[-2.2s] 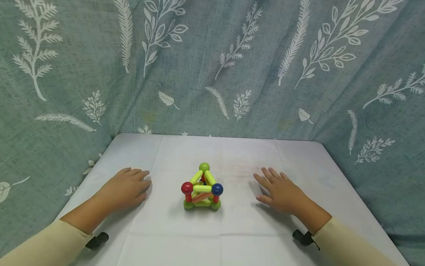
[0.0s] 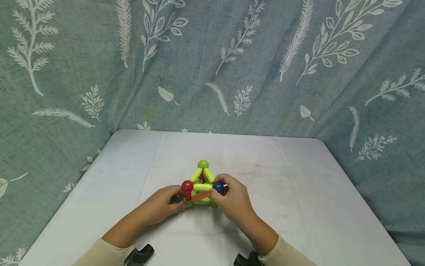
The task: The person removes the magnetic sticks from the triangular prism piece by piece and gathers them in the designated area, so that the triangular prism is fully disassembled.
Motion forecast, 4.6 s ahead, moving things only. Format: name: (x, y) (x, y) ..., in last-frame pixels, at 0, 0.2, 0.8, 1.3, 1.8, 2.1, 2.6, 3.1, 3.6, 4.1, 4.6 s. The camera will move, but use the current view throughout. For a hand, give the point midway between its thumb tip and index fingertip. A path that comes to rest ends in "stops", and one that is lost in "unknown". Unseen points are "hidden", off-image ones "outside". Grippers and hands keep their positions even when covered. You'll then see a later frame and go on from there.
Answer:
blue magnetic ball: (218, 188) (219, 189) (221, 188) (227, 184) (239, 175) (246, 172) (246, 172) (241, 172) (241, 170) stops
right hand: (204, 187) (205, 189) (205, 187) (212, 184) (225, 174) (233, 170) (234, 170) (231, 171) (232, 169) (234, 166) (217, 178)

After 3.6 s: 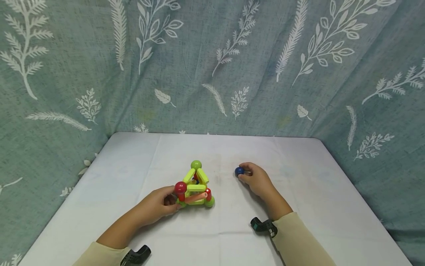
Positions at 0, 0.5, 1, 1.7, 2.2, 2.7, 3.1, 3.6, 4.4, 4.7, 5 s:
short red magnetic stick: (209, 194) (209, 194) (209, 194) (209, 193) (210, 191) (213, 188) (218, 186) (238, 181) (259, 171) stops
right hand: (230, 170) (232, 167) (215, 179) (197, 198) (198, 197) (202, 194) (210, 190) (231, 184) (253, 171) stops

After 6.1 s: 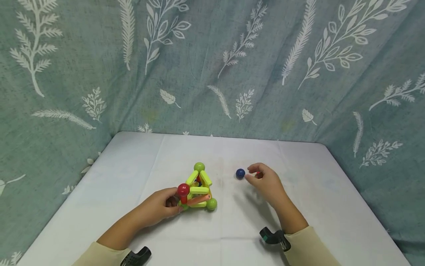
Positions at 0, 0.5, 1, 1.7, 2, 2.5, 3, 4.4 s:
long salmon magnetic stick: (199, 199) (199, 199) (200, 200) (201, 207) (213, 204) (240, 185) (260, 179) (297, 176)
right hand: (238, 173) (198, 197) (200, 200) (200, 204) (213, 199) (239, 183) (258, 176) (296, 173)

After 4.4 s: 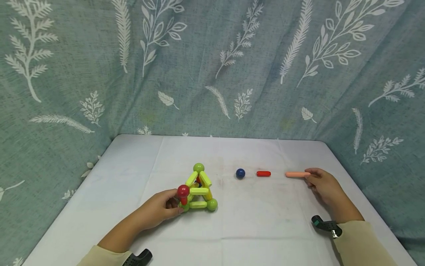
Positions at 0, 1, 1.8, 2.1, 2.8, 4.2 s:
short lime magnetic stick: (199, 191) (199, 191) (199, 191) (199, 191) (199, 190) (208, 196)
right hand: (297, 172) (299, 173) (244, 173) (213, 183) (193, 191) (202, 197)

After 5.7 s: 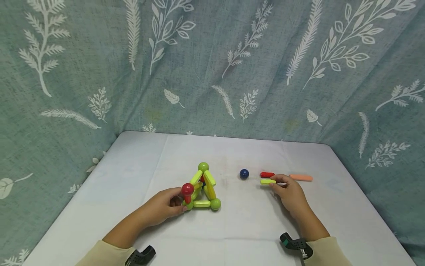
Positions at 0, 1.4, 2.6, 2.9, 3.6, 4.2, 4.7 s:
short lime magnetic stick: (210, 178) (210, 178) (210, 178) (208, 177) (215, 173) (217, 178) (220, 180)
right hand: (261, 181) (265, 179) (210, 185) (204, 179) (209, 174) (211, 179) (214, 179)

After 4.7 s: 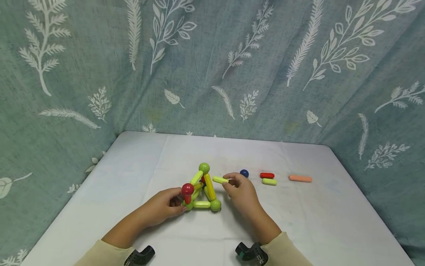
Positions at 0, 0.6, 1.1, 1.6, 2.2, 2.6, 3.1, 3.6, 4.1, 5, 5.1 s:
short lime magnetic stick: (220, 180) (233, 183) (247, 182) (257, 185) (269, 186) stops
right hand: (215, 180) (228, 182) (242, 183) (252, 184) (265, 185) (268, 186) (269, 185) (263, 182) (222, 190) (202, 190) (203, 189)

